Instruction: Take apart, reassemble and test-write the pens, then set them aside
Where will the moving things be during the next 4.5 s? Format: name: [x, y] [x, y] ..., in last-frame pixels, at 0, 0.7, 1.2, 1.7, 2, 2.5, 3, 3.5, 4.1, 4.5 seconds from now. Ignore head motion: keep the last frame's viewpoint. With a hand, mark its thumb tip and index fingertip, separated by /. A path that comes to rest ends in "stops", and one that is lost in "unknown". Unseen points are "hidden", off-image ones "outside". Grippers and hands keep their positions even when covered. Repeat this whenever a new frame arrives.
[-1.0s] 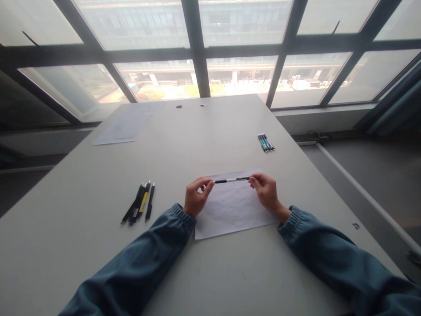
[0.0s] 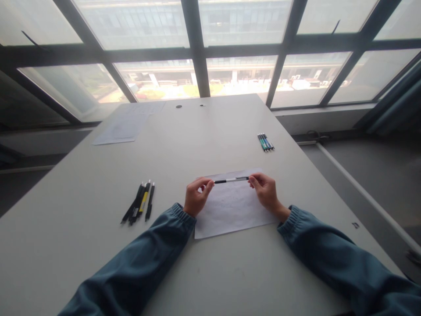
left hand: [213, 182]/[214, 186] [213, 182]/[214, 188] [213, 182]/[213, 188] [213, 182]/[214, 189] [213, 181]/[214, 190] [213, 182]/[213, 190] [212, 181]/[212, 192] [211, 181]/[211, 194] stops
right hand: [250, 177]/[249, 180] [250, 177]/[249, 181] [249, 177]/[248, 182] [250, 177]/[249, 184] [250, 177]/[249, 184] [250, 177]/[250, 186] [250, 177]/[251, 187] stops

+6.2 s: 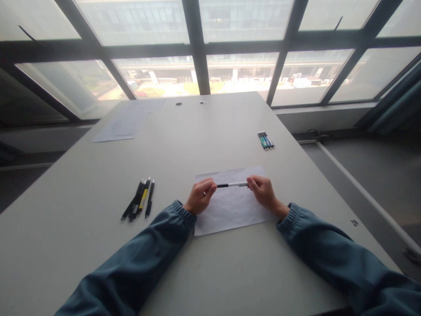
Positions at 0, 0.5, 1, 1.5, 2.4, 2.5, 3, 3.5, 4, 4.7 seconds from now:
clear pen barrel with black grip: [234, 184] [232, 183] [236, 179] [235, 180] [236, 180] [236, 180] [235, 180] [234, 183] [236, 181] [244, 175]
left hand: [216, 186]/[212, 195] [212, 184]/[211, 198] [217, 184]/[218, 181] [216, 184]/[216, 187] [219, 184]/[217, 176] [218, 184]/[218, 177] [216, 183]/[217, 176] [214, 182]/[217, 183] stops
right hand: [248, 178]/[251, 190] [245, 181]/[246, 186] [249, 176]/[249, 182] [246, 180]/[246, 175] [246, 180]/[244, 178] [245, 180]/[244, 178] [245, 181]/[243, 179] [243, 183]/[242, 181] [245, 181]/[244, 179] [252, 175]/[252, 174]

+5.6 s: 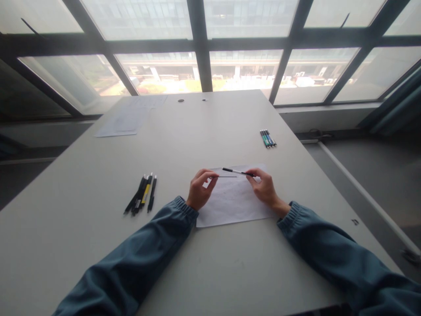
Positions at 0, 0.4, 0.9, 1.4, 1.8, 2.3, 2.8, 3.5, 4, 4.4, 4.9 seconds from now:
thin ink refill: [224, 176] [230, 182] [229, 182] [230, 183] [230, 182] [231, 181] [236, 182] stops
left hand: [217, 178]/[218, 178] [222, 183]/[225, 181] [222, 182]/[224, 181] [225, 185]/[226, 184] [224, 184]/[225, 182] [223, 183]/[226, 182] [222, 186]/[224, 183] [214, 182]/[218, 179] [212, 176]/[215, 173] [213, 175]/[217, 175] [222, 184]/[223, 182]
right hand: [247, 176]/[246, 174] [245, 179]/[242, 179] [250, 173]/[245, 172] [235, 188]/[233, 186] [238, 185]/[237, 186] [241, 182]/[239, 184] [243, 183]/[240, 185] [245, 179]/[244, 182] [250, 175]/[245, 174] [250, 176]/[245, 177] [245, 179]/[243, 180]

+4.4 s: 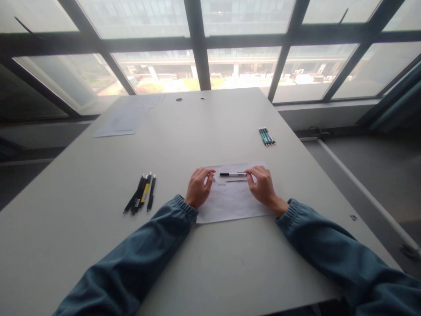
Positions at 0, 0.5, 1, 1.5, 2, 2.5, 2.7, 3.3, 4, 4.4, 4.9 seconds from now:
left hand: [212, 174]/[216, 174] [221, 183]/[222, 181] [220, 184]/[222, 184] [220, 182]/[221, 183] [221, 181]/[221, 182] [222, 184]/[223, 185] [223, 185]/[224, 186] [225, 187]/[226, 179] [216, 180]/[215, 180] [219, 178]/[219, 177] [222, 181]/[222, 180]
right hand: [249, 174]/[244, 175] [244, 177]/[242, 179] [242, 181]/[241, 182] [242, 180]/[242, 183] [241, 180]/[241, 183] [238, 183]/[239, 187] [237, 186]/[236, 187] [237, 184]/[236, 187] [241, 180]/[239, 182] [241, 180]/[239, 182] [239, 182]/[237, 185]

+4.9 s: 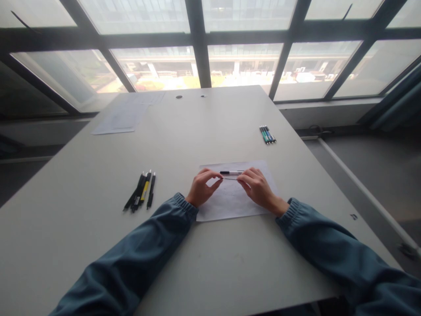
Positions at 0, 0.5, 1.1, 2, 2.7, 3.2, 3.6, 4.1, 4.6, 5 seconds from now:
clear pen barrel with black grip: [234, 172] [234, 172] [234, 172] [236, 174] [247, 167] [247, 168] [244, 169] [238, 175] stops
thin ink refill: [232, 179] [231, 181] [230, 183] [230, 182] [214, 164] [217, 165] [220, 169] hidden hidden hidden
left hand: [222, 180]/[223, 179] [222, 182]/[223, 180] [222, 181]/[224, 181] [220, 180]/[222, 180] [205, 168]/[206, 167] [206, 170]/[208, 169] [209, 171]/[212, 171] [215, 175]/[218, 175] [220, 177]/[220, 175] [221, 178]/[222, 177]
right hand: [239, 181]/[238, 183] [239, 182]/[237, 184] [236, 186]/[235, 187] [242, 179]/[239, 177] [252, 169]/[247, 168] [252, 169]/[247, 169] [252, 171]/[246, 169] [245, 176]/[238, 176] stops

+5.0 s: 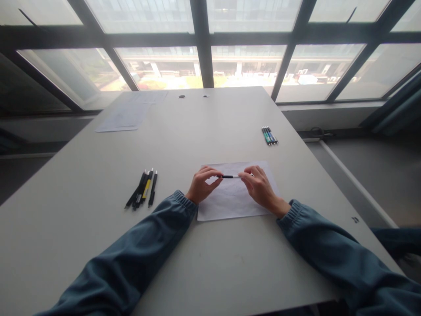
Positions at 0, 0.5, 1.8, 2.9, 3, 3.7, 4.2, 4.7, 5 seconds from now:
left hand: [222, 178]/[223, 177] [224, 179]/[221, 177] [224, 181]/[222, 178] [219, 175]/[215, 185] [220, 175]/[216, 184] [224, 180]/[222, 171] [221, 175]/[217, 184] [223, 178]/[220, 178] [223, 178]/[222, 177]

